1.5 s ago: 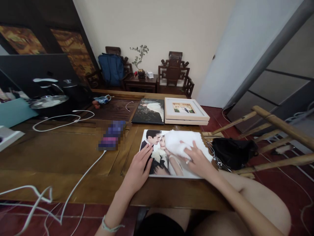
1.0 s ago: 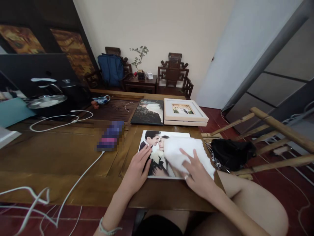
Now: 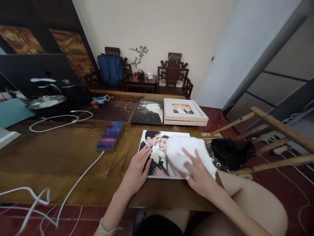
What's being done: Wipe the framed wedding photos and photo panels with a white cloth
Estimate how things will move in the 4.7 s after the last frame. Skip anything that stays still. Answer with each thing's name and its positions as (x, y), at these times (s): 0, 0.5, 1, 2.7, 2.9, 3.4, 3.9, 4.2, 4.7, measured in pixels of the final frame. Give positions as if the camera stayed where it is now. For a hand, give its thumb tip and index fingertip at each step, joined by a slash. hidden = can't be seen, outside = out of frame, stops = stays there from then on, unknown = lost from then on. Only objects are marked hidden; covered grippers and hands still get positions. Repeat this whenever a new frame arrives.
white cloth: (189, 153) (183, 145) (187, 157) hidden (158, 160) (179, 144) (163, 132) (188, 140) (186, 150)
left hand: (150, 161)/(154, 149) (150, 161)/(154, 149) (150, 161)/(154, 149) (143, 158)/(143, 142) (136, 159)/(138, 140) (150, 161)/(154, 149) stops
right hand: (190, 173)/(181, 172) (182, 158)/(174, 156) (190, 177)/(181, 175) unknown

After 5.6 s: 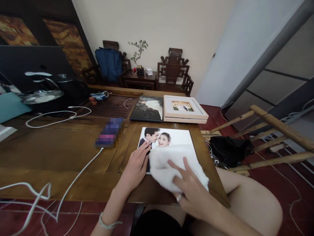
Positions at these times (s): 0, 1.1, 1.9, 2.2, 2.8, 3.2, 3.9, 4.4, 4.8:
white cloth: (176, 167) (178, 144) (174, 165) (174, 136) (181, 130) (187, 176) (187, 141) (185, 152) (186, 138)
left hand: (148, 157)/(154, 146) (146, 156)/(151, 143) (148, 157)/(149, 141) (150, 157)/(153, 144) stops
right hand: (178, 190)/(166, 186) (176, 162)/(168, 157) (177, 191)/(165, 188) (170, 150)/(163, 146) (178, 140)/(172, 140) (193, 208)/(180, 208) (185, 155)/(179, 154) (187, 168)/(178, 165) (184, 154)/(179, 153)

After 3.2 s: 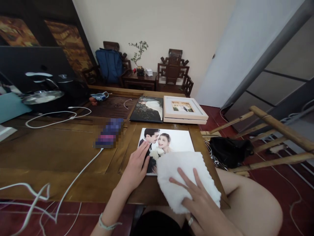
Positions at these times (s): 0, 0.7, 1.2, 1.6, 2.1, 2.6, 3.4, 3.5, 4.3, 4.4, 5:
white cloth: (186, 177) (186, 142) (184, 152) (186, 138) (186, 157) (185, 139) (180, 129) (179, 129) (183, 148) (186, 136) (190, 178)
right hand: (193, 210)/(179, 209) (184, 156)/(179, 154) (186, 168)/(178, 166) (184, 155)/(179, 154) (193, 180)/(182, 179) (189, 158)/(177, 156) (185, 144)/(173, 140) (185, 142)/(172, 137) (194, 167)/(179, 166) (193, 152)/(179, 148) (201, 212)/(187, 212)

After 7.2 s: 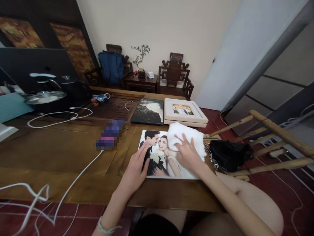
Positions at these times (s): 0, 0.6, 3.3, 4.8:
white cloth: (185, 138) (178, 163) (201, 168) (184, 136)
left hand: (149, 159)/(151, 143) (150, 159)/(153, 147) (145, 142)/(147, 146) (149, 157)/(148, 145)
right hand: (182, 154)/(173, 148) (186, 188)/(172, 186) (206, 188)/(208, 201) (186, 151)/(175, 148)

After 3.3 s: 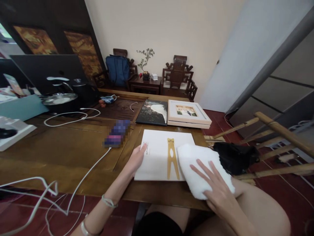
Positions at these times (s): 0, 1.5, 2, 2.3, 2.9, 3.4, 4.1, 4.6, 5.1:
white cloth: (203, 168) (187, 138) (195, 167) (186, 134) (196, 171) (188, 134) (191, 145) (192, 148) (194, 153)
left hand: (149, 142)/(151, 146) (152, 157)/(152, 145) (152, 157)/(153, 145) (152, 157)/(153, 145) (152, 156)/(153, 144) (151, 156)/(153, 145) stops
right hand: (208, 188)/(210, 202) (189, 152)/(178, 148) (205, 192)/(191, 191) (189, 144)/(179, 142) (205, 200)/(192, 197) (186, 141)/(181, 141) (190, 155)/(182, 153) (191, 164)/(181, 161) (194, 166)/(184, 163)

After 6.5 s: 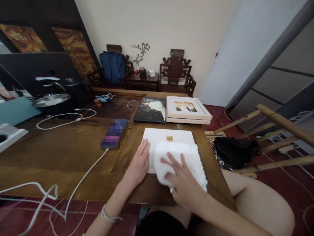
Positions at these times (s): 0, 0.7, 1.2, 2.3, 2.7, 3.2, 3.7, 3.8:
white cloth: (179, 163) (172, 144) (177, 145) (156, 131) (193, 140) (195, 150) (192, 141) (197, 153)
right hand: (176, 185)/(162, 178) (165, 163)/(157, 158) (171, 159)/(162, 152) (149, 136)/(150, 137) (192, 152)/(184, 151) (194, 162)/(187, 161) (189, 151)/(184, 151) (197, 170)/(189, 169)

